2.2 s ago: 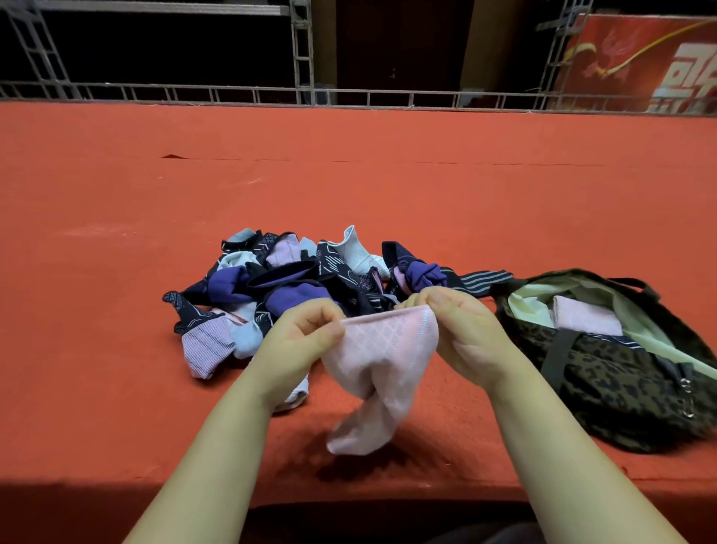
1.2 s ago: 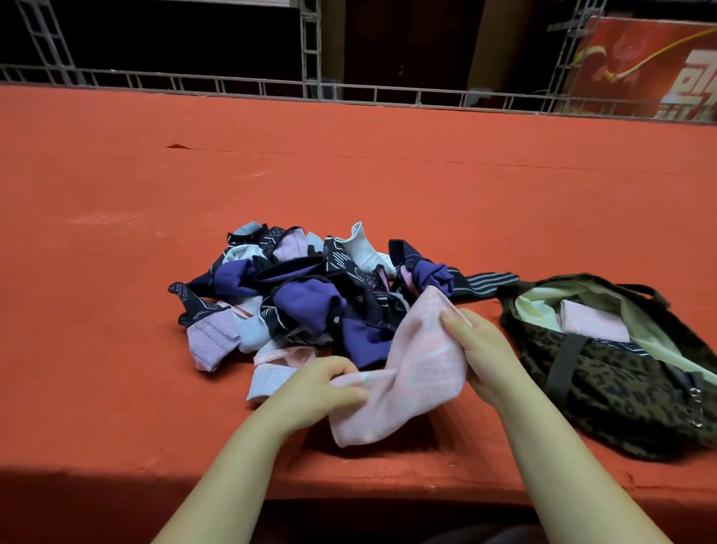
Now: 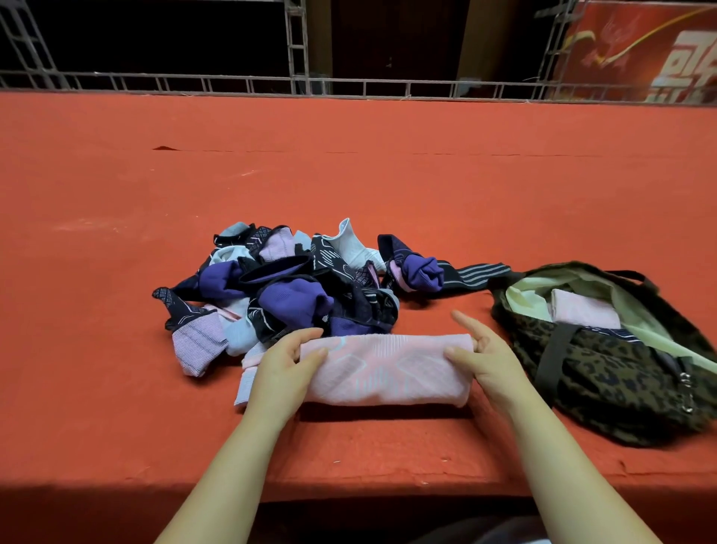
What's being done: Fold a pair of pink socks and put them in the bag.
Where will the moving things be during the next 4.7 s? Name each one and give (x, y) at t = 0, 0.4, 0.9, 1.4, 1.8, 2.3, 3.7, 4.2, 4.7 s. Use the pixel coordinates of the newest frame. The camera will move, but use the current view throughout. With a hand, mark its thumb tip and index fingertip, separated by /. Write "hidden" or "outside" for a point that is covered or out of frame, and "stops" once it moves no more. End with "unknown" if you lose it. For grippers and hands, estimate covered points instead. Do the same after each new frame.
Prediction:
pale pink sock: (387, 370) (399, 364) (446, 428) (397, 408) (409, 407) (418, 328) (404, 418) (512, 354) (592, 306)
left hand: (325, 351)/(325, 331) (334, 350)/(321, 352) (421, 414)/(430, 382) (376, 352)/(388, 335) (374, 349)/(358, 314) (387, 329)/(390, 302) (398, 397)/(373, 395) (520, 343)/(501, 310) (582, 295)/(583, 275)
right hand: (437, 353)/(446, 314) (465, 339)/(464, 337) (421, 326)/(432, 330) (452, 355)/(425, 366) (445, 360)/(447, 344) (451, 348)/(450, 327) (422, 396)/(443, 402) (563, 329)/(581, 307) (644, 299)/(660, 300)

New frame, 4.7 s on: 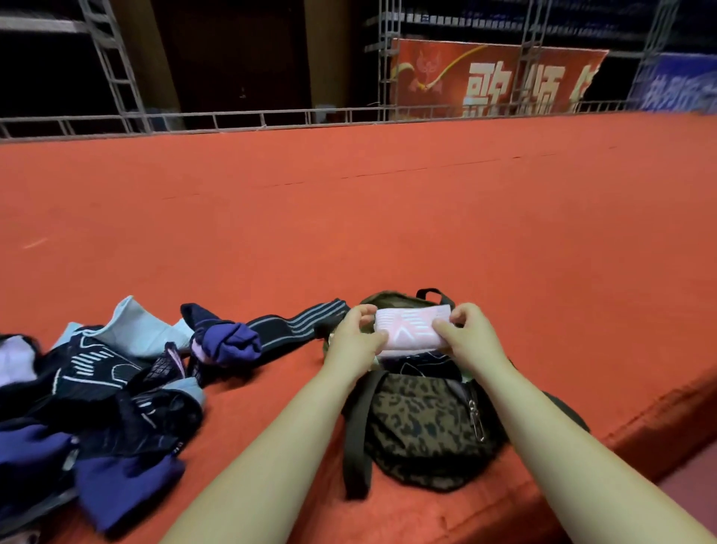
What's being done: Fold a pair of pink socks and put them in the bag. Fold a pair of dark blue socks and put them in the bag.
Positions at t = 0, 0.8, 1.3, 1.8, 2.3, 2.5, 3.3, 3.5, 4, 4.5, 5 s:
pale pink sock: (411, 330) (412, 351) stops
navy sock with purple pattern: (127, 480) (127, 480) (127, 480) outside outside outside outside outside outside outside outside
left hand: (383, 334)/(381, 311) (311, 407)/(311, 396) (85, 519)/(95, 521) (83, 511)/(86, 488) outside outside (87, 524)/(68, 524) outside outside outside/(59, 527) (55, 450)/(33, 435)
right hand: (437, 322)/(448, 321) (339, 365)/(342, 356) (154, 466)/(165, 438) (99, 531)/(113, 538) (149, 528)/(150, 527) (155, 533)/(169, 537) outside/(135, 528) outside outside outside/(99, 539) (60, 524)/(35, 542)

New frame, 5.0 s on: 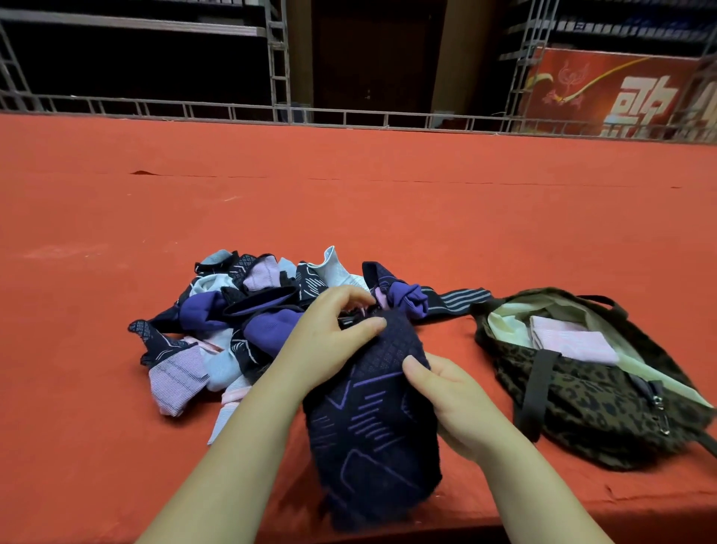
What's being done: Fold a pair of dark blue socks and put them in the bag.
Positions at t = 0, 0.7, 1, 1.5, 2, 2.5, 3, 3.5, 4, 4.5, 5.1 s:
navy sock with purple pattern: (372, 417) (376, 418) (392, 313) (390, 426) (390, 438) (386, 451) (439, 407) (566, 320) (549, 315) (537, 315) (523, 316)
green leopard-print bag: (592, 378) (592, 378) (592, 378) (592, 378) (592, 378) (592, 378) (592, 378) (592, 378) (592, 378) (578, 382) (557, 386)
left hand: (382, 320)/(382, 305) (353, 381)/(351, 341) (361, 322)/(362, 287) (363, 448)/(359, 431) (360, 414)/(355, 399) (366, 426)/(347, 433) (428, 389)/(414, 383) (550, 316)/(546, 300) (535, 310)/(522, 284) (556, 290)/(548, 291) (520, 300)/(506, 304)
right hand: (398, 362)/(370, 370) (414, 376)/(422, 366) (418, 327)/(421, 295) (425, 459)/(434, 444) (426, 423)/(432, 410) (409, 410)/(428, 420) (469, 383)/(476, 390) (604, 322)/(620, 311) (574, 321)/(566, 317) (555, 320)/(541, 310) (546, 315)/(533, 309)

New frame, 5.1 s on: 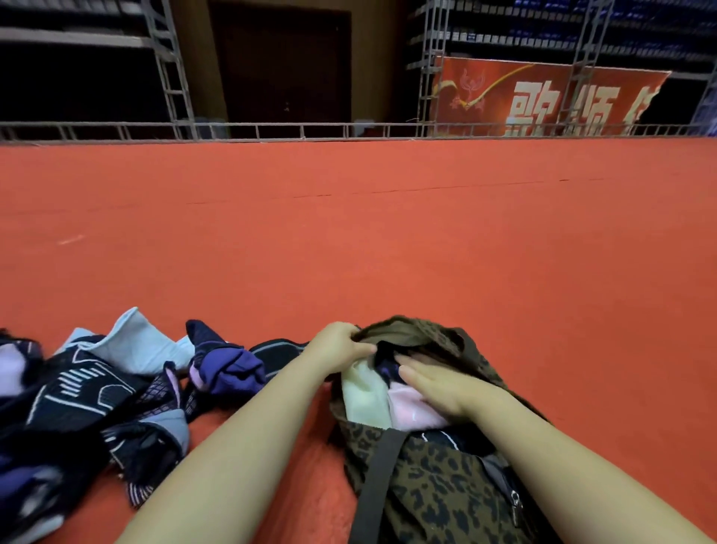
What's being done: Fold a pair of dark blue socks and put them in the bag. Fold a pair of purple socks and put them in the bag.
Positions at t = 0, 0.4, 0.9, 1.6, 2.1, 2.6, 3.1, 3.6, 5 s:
navy sock with purple pattern: (389, 362) (397, 366) (412, 373) stops
navy sock with purple pattern: (226, 366) (226, 366) (226, 366) (229, 406) (252, 422) (225, 454) (209, 448) (235, 435) (214, 435)
green leopard-print bag: (431, 449) (440, 443) (457, 426) stops
left hand: (374, 349)/(361, 355) (360, 340)/(358, 330) (213, 432)/(220, 427) (184, 447)/(182, 412) (204, 470)/(202, 448) (184, 430)/(178, 435) (129, 413)/(130, 412) (174, 458)/(173, 415) (146, 460)/(186, 422)
right hand: (400, 367)/(393, 355) (397, 347)/(384, 369) (234, 356)/(236, 363) (211, 399)/(226, 426) (235, 393)/(235, 414) (207, 413)/(220, 395) (221, 406)/(249, 430) (212, 393)/(215, 401) (183, 426)/(198, 383)

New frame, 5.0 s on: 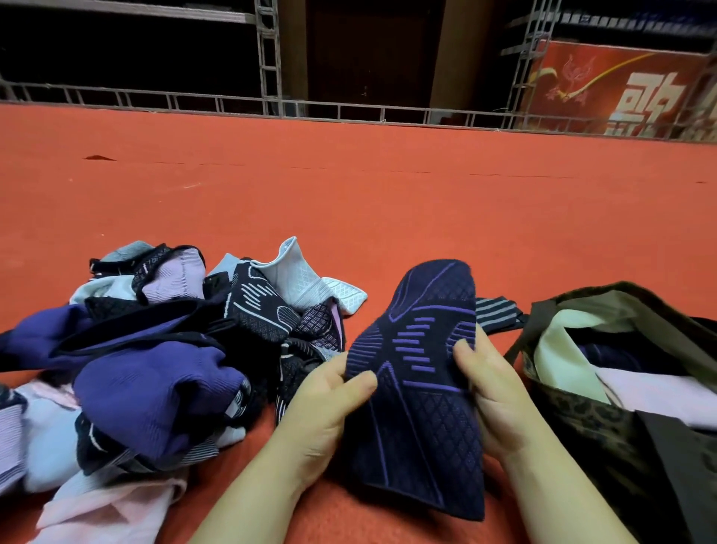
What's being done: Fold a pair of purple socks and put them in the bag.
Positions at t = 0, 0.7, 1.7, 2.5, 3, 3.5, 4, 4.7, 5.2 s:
navy sock with purple pattern: (417, 376) (397, 403) outside outside (532, 541) outside outside outside outside
green leopard-print bag: (636, 424) (636, 424) (636, 424) (636, 424) (636, 424) (636, 424) (649, 452) (637, 457) (665, 448)
left hand: (391, 379)/(396, 352) (378, 386)/(360, 310) outside (322, 526)/(288, 523) (507, 517)/(476, 461) outside/(696, 365) outside outside/(711, 531) outside/(698, 509)
right hand: (448, 347)/(419, 310) (426, 379)/(425, 333) outside (391, 507)/(416, 508) (556, 486)/(568, 481) outside outside outside outside/(714, 487)

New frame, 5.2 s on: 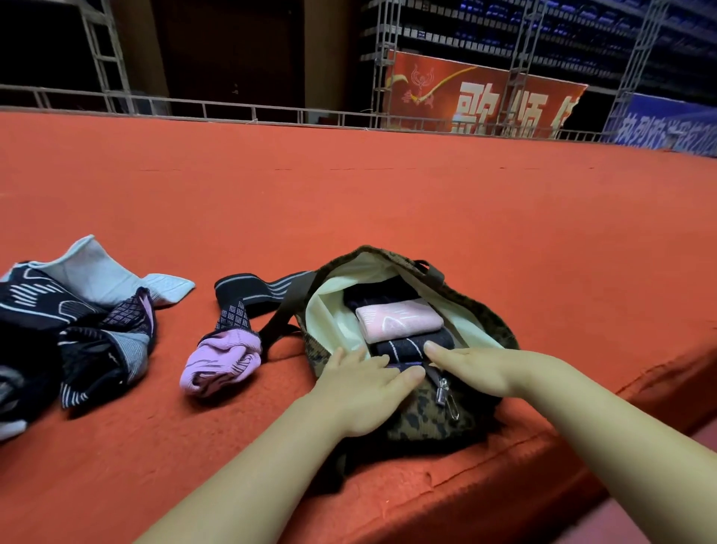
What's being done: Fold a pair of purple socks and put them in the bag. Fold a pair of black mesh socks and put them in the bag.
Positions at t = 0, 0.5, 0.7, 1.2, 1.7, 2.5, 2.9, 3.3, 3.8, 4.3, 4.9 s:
black mesh sock with pink lining: (222, 357) (222, 357) (222, 357) (198, 385) (189, 370) (194, 369) (188, 351) (163, 374) (175, 394) (182, 364) (166, 408)
left hand: (413, 368)/(401, 378) (301, 351)/(323, 367) (201, 350)/(227, 371) (191, 396)/(178, 332) (153, 374)/(147, 371) (183, 369)/(154, 378) (128, 346)/(144, 340) (120, 339)/(140, 341) (136, 348)/(148, 372) (58, 325)/(96, 312) (78, 321)/(100, 314)
right hand: (418, 341)/(421, 363) (350, 324)/(376, 352) (256, 341)/(255, 357) (209, 326)/(196, 365) (228, 315)/(222, 343) (188, 341)/(209, 363) (219, 325)/(208, 337) (146, 387)/(164, 377) (191, 337)/(200, 357) (218, 338)/(225, 347) (206, 318)/(193, 374)

